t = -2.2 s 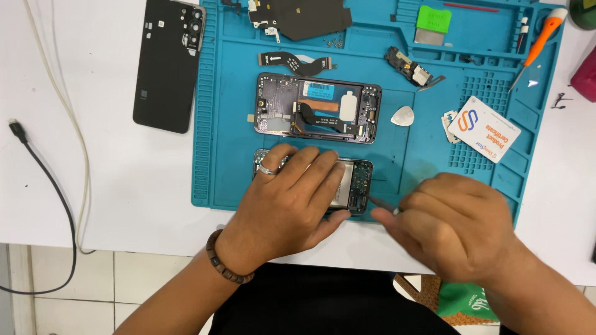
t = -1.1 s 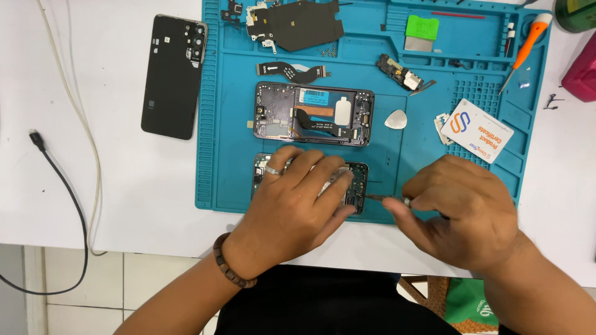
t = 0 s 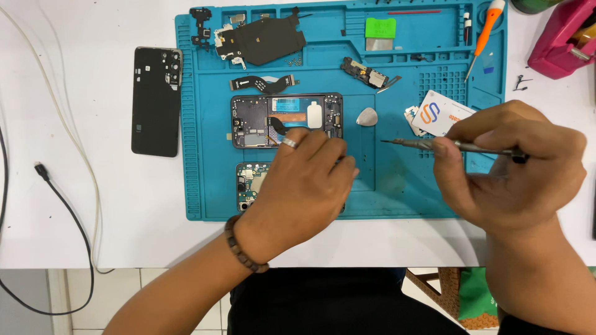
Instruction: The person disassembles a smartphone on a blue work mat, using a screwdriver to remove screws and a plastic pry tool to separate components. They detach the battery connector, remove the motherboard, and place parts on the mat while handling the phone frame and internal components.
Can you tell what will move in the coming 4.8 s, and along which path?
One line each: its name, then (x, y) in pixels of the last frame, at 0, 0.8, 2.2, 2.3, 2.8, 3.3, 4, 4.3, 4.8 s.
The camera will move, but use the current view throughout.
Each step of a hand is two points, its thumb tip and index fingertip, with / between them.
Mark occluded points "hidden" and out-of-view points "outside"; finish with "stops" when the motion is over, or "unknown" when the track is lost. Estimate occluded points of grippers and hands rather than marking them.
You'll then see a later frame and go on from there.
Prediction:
silver precision screwdriver: (454, 147) (350, 229) (330, 223) (331, 224) (330, 225) (335, 221) (331, 219) (330, 223) (328, 227)
opened phone body with battery: (261, 186) (285, 187) stops
left hand: (354, 165)/(339, 174) (325, 212)/(315, 181) (316, 205)/(322, 199) stops
right hand: (441, 136)/(495, 134) (358, 246)/(369, 262) (336, 260)/(334, 259) (337, 259)/(335, 257) (334, 260)/(334, 256) (343, 252)/(345, 247) (342, 250)/(344, 247) (329, 255)/(334, 253) (327, 258)/(322, 248)

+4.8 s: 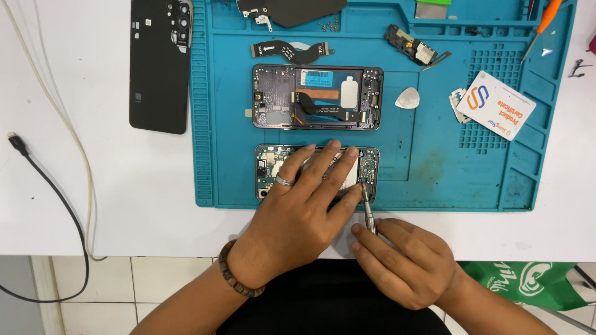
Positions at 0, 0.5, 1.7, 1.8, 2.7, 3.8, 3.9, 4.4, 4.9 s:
silver precision screwdriver: (370, 221) (369, 222) (369, 218) (370, 220) (473, 164) (454, 175) stops
opened phone body with battery: (317, 174) (316, 174) (317, 173) (319, 174) (351, 182) (346, 191) (346, 191) (366, 201) (354, 203)
left hand: (353, 200)/(358, 188) (352, 198)/(358, 189) (355, 200)/(357, 193) (358, 206)/(358, 183) (384, 227)/(379, 180) (384, 234)/(380, 188) (382, 235)/(381, 187) (395, 249)/(392, 193) (389, 250)/(386, 198)
right hand: (365, 255)/(358, 244) (360, 253)/(353, 240) (365, 255)/(351, 232) (366, 258)/(353, 238) (466, 200)/(448, 186) (518, 178)/(521, 169) (567, 148)/(569, 132) (541, 4)/outside (566, 4)/outside

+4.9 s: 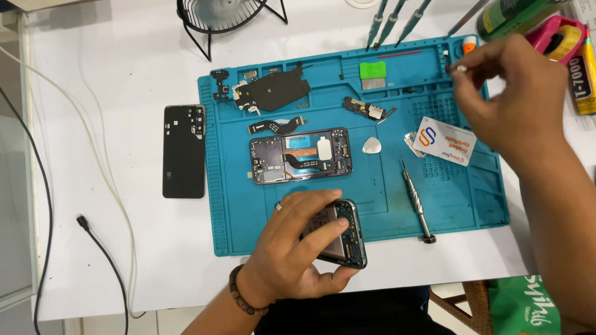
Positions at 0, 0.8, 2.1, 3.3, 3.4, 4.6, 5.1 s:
opened phone body with battery: (323, 231) (323, 229) (322, 227) (318, 229) (317, 229) (314, 223) (314, 224)
SIM ejector pin: (461, 69) (378, 208) (393, 205) hidden hidden hidden hidden
left hand: (358, 266)/(344, 223) (356, 266)/(341, 222) (360, 267)/(343, 216) (366, 265)/(352, 225) (366, 261)/(353, 224) (364, 244)/(354, 216) (365, 245)/(358, 217)
right hand: (456, 70)/(467, 63) (373, 217)/(385, 205) (383, 214)/(398, 203) (381, 209)/(380, 203) (376, 220)/(378, 213) (372, 222)/(369, 207) (374, 214)/(376, 218)

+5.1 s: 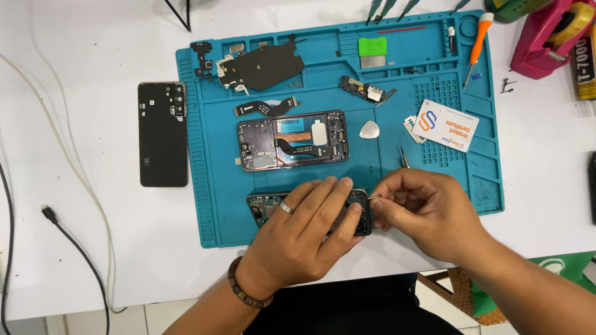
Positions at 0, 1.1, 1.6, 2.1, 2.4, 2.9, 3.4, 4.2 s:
silver precision screwdriver: (404, 159) (404, 159) (404, 159) (414, 193) (402, 253) (373, 238) (364, 241) (361, 237)
opened phone body with battery: (310, 215) (316, 207) (314, 205) (309, 203) stops
SIM card tray: (374, 197) (447, 161) stops
left hand: (366, 237)/(358, 207) (371, 235)/(360, 206) (367, 230)/(358, 195) (360, 228)/(354, 188) (360, 226)/(352, 184) (355, 223)/(343, 196) stops
right hand: (372, 202)/(374, 207) (461, 170)/(453, 159) (432, 191)/(409, 185) (429, 200)/(414, 198) (398, 273)/(404, 259) (371, 250)/(368, 240) (367, 256)/(355, 243) (359, 250)/(348, 238)

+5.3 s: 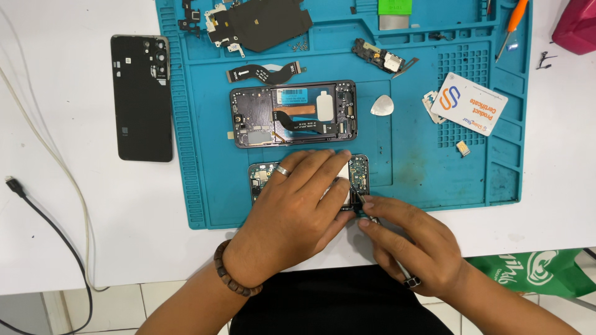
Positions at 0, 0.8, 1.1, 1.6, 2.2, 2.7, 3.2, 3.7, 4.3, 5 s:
silver precision screwdriver: (386, 244) (365, 230) (366, 230) (371, 228) (380, 233) (377, 231) (378, 231) (457, 283) (441, 202) (442, 197)
small green circuit board: (359, 175) (359, 175) (359, 175) (359, 175) (362, 178) (360, 177) (358, 179) (340, 180) (337, 179) (365, 194)
left hand: (355, 211)/(344, 185) (356, 208)/(344, 184) (354, 206)/(349, 181) (356, 204)/(353, 182) (355, 186)/(358, 175) (356, 185)/(360, 173) (352, 186)/(357, 174) (338, 191)/(337, 173) (334, 191)/(332, 175) (364, 210)/(367, 188)
right hand: (385, 222)/(367, 220) (361, 238)/(351, 224) (363, 238)/(352, 226) (367, 234)/(356, 222) (375, 248)/(366, 227) (375, 246)/(364, 225) (374, 249)/(363, 224) (437, 287)/(422, 232) (447, 195)/(446, 184) (411, 208)/(420, 167)

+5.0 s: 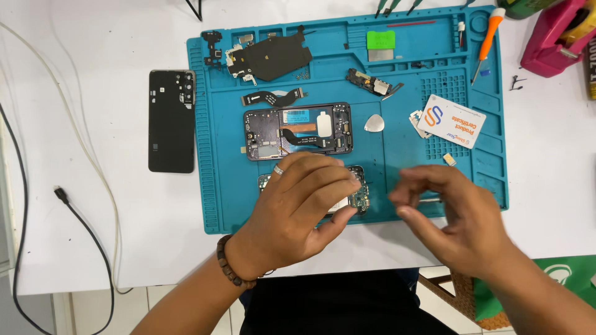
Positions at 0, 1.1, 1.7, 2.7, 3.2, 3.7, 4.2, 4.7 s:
empty phone frame with flex cable: (298, 131) (313, 131) (305, 119) (323, 211) (332, 226) (336, 224) (341, 225) (341, 228)
small green circuit board: (359, 196) (399, 124) (399, 120) (381, 164) (350, 179) stops
left hand: (356, 208)/(356, 186) (326, 157)/(329, 96) (329, 140)/(312, 73) (325, 163)/(325, 167) (329, 188)/(337, 166) (333, 188)/(338, 163) (337, 189)/(341, 161) (335, 192)/(342, 159)
right hand: (400, 210)/(406, 173) (404, 137)/(411, 118) (406, 134)/(410, 112) (407, 167)/(402, 156) (365, 193)/(365, 177) (361, 192)/(364, 175) (369, 180)/(366, 169) (365, 183)/(370, 172)

